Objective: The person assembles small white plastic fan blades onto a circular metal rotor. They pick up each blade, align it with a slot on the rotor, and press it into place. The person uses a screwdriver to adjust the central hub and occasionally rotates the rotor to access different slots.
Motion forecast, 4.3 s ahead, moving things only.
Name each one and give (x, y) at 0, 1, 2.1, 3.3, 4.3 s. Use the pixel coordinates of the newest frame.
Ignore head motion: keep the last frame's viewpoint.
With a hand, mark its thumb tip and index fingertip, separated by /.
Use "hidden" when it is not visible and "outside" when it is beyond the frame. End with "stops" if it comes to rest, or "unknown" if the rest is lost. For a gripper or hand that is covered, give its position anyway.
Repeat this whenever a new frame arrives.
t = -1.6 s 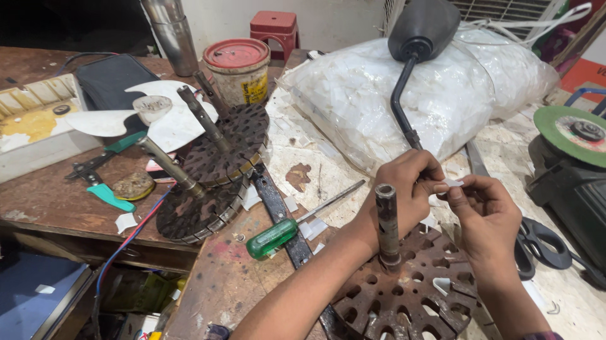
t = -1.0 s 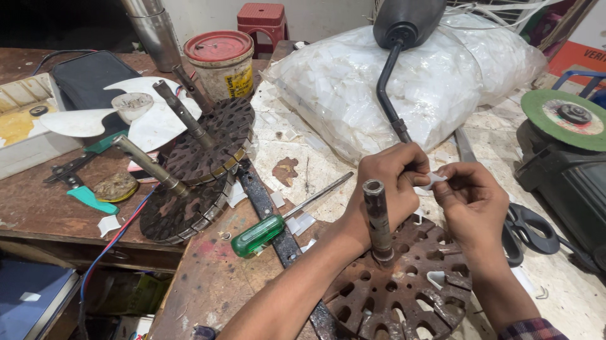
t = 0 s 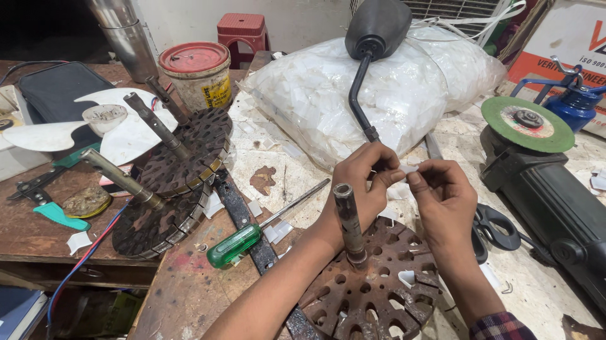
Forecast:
small white plastic piece: (407, 170) (408, 170) (402, 180) (399, 182) (404, 168)
left hand: (398, 171)/(390, 164) (404, 172)/(395, 165) (376, 177)/(388, 176) (371, 181)/(386, 175) (391, 163)/(384, 153)
right hand: (411, 177)/(419, 170) (415, 175)/(424, 168) (403, 187)/(411, 178) (397, 186)/(407, 182) (401, 179)/(413, 170)

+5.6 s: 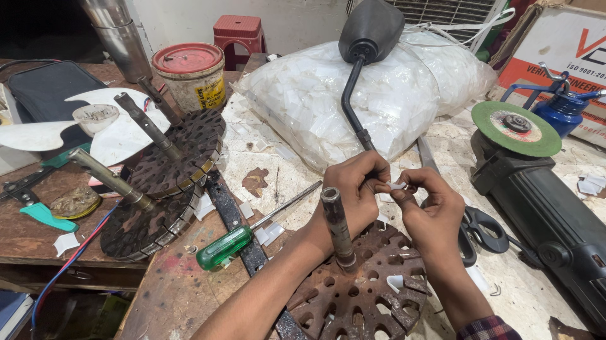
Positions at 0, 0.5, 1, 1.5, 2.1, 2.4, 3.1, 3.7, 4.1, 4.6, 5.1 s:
small white plastic piece: (398, 186) (397, 187) (396, 186) (399, 167) (396, 167) (394, 168) (391, 165) (387, 172) (387, 173) (408, 166) (417, 173)
left hand: (366, 182)/(381, 177) (369, 182)/(380, 177) (369, 183)/(379, 175) (382, 164)/(384, 159) (387, 167)/(388, 159) (390, 168)/(386, 160) (383, 165)/(382, 162) (379, 167)/(378, 170) (381, 166)/(377, 166) (397, 176)/(395, 165) (399, 177)/(397, 168)
right hand: (396, 195)/(400, 184) (395, 194)/(401, 185) (394, 192)/(400, 184) (400, 175)/(413, 166) (390, 181)/(400, 172) (390, 181)/(397, 170) (388, 179)/(404, 173) (385, 185)/(398, 173) (384, 187)/(396, 173) (403, 177)/(412, 157) (413, 176)/(419, 169)

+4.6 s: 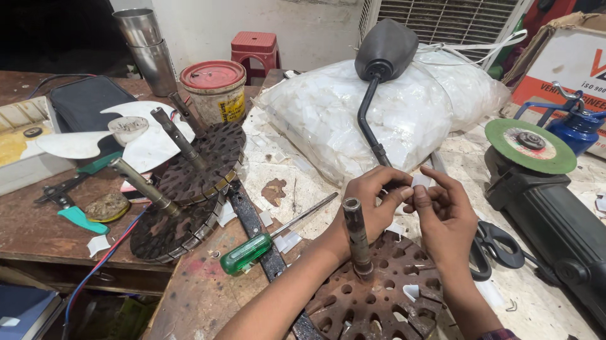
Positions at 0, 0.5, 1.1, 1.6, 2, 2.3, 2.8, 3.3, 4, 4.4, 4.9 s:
small white plastic piece: (421, 180) (431, 187) (430, 185) (428, 185) (432, 182) (429, 179) (434, 184) (431, 188) (432, 195) (428, 195) (444, 194)
left hand: (411, 190)/(409, 178) (413, 190)/(410, 182) (410, 188)/(411, 188) (412, 193)/(410, 192) (414, 195)/(408, 191) (416, 191)/(407, 185) (418, 191)/(417, 184) (421, 194)/(418, 184) (417, 199)/(416, 189) (415, 207)/(412, 197) (431, 198)/(423, 194)
right hand: (416, 191)/(426, 171) (426, 190)/(433, 183) (428, 189)/(434, 183) (426, 188)/(431, 185) (427, 187)/(434, 180) (431, 186)/(440, 172) (439, 187)/(448, 183) (434, 190)/(440, 184) (434, 198)/(441, 190) (431, 197)/(436, 189) (445, 193)/(453, 188)

